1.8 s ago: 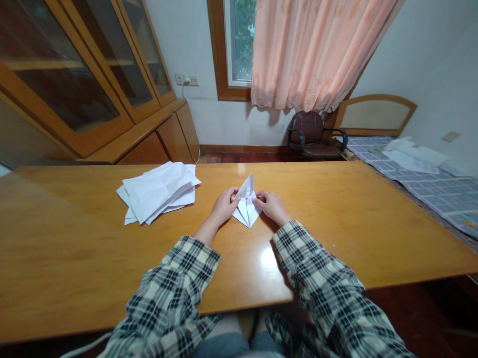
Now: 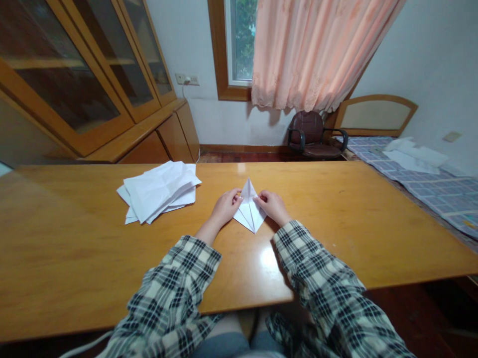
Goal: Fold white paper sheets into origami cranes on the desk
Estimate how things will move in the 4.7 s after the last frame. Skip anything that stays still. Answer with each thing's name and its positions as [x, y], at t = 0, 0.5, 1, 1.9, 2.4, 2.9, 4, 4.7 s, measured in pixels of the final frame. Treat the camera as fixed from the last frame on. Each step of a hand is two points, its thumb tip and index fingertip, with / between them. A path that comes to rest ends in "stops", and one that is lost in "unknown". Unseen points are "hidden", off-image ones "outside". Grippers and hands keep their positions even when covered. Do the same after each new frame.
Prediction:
folded white origami paper: [249, 207] [250, 207] [248, 208] [249, 208] [249, 209] [249, 209] [248, 207] [256, 192]
left hand: [241, 199]/[243, 193] [241, 201]/[243, 196] [242, 202]/[244, 198] [245, 203]/[248, 195] [250, 205]/[248, 194] [253, 215]/[248, 193] [252, 212]/[244, 185] [257, 212]/[259, 190]
right hand: [255, 198]/[258, 202] [255, 201]/[257, 198] [254, 202]/[253, 197] [254, 202]/[252, 197] [254, 201]/[252, 197] [256, 197]/[258, 199] [254, 199]/[254, 196] [264, 188]/[265, 182]

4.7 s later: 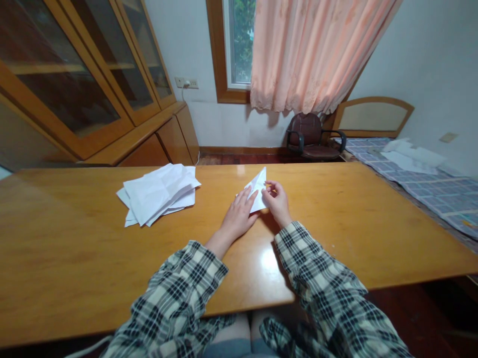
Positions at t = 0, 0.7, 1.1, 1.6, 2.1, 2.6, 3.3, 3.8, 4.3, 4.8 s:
folded white origami paper: [255, 194] [244, 189] [249, 195] [250, 205] stops
left hand: [257, 214]/[258, 192] [239, 192]/[238, 188] [245, 194]/[242, 191] [244, 203]/[245, 196] [253, 212]/[252, 198] [252, 226]/[253, 204] [238, 213]/[250, 201] [241, 204]/[246, 203] [241, 198]/[241, 202] [241, 198]/[240, 203]
right hand: [263, 190]/[265, 184] [262, 188]/[261, 184] [260, 191]/[259, 185] [258, 199]/[255, 196] [258, 200]/[257, 198] [259, 200]/[257, 199] [259, 198]/[258, 199] [260, 191]/[258, 198] [252, 199]/[253, 198] [258, 198]/[259, 200]

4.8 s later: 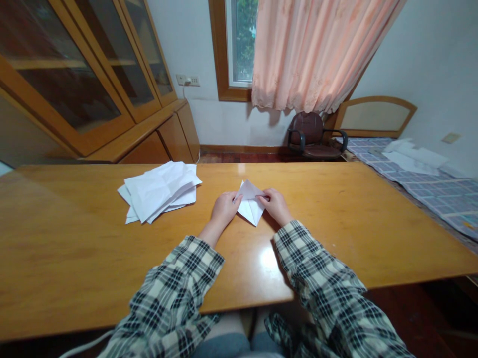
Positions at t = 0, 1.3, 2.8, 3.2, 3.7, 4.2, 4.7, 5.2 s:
left hand: [241, 196]/[241, 201] [241, 195]/[241, 197] [243, 195]/[244, 197] [255, 204]/[245, 196] [253, 208]/[245, 194] [243, 197]/[243, 189] [236, 208]/[241, 196] [241, 204]/[243, 200]

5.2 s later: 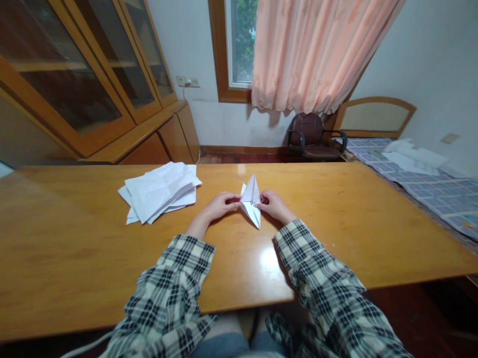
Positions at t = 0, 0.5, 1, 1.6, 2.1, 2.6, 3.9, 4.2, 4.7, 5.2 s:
left hand: [241, 205]/[243, 200] [245, 204]/[239, 204] [247, 205]/[239, 205] [243, 202]/[241, 201] [240, 201]/[239, 195] [241, 200]/[245, 197] [250, 223]/[248, 196] [249, 215]/[248, 197] [254, 223]/[250, 197] [254, 232]/[251, 197]

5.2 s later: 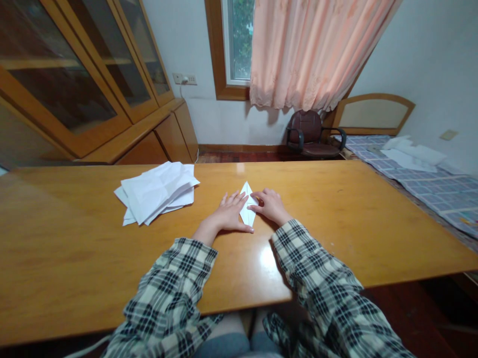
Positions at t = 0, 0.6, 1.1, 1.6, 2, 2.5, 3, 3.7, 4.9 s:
left hand: [253, 231]/[250, 197] [254, 227]/[250, 196] [254, 220]/[251, 198] unknown
right hand: [249, 206]/[252, 196] [251, 202]/[256, 190] [254, 200]/[258, 190] [256, 199]/[257, 191] [257, 196]/[255, 196] [265, 197]/[257, 194] [259, 202]/[250, 202] [253, 204]/[252, 202] [254, 198]/[256, 199]

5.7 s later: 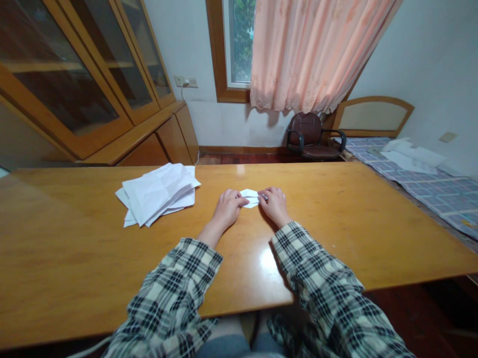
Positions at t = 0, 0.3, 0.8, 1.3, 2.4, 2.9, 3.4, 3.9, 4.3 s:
left hand: [241, 203]/[249, 204] [242, 206]/[249, 204] [244, 202]/[244, 198] [247, 205]/[248, 197] [245, 212]/[251, 203] [237, 205]/[244, 204] [242, 205]/[246, 204] stops
right hand: [260, 197]/[258, 195] [259, 196]/[258, 197] [257, 198]/[257, 202] [251, 202]/[252, 206] [263, 200]/[255, 199] [252, 207]/[251, 204] [252, 206]/[252, 206] [252, 202]/[253, 203] [253, 202]/[255, 201]

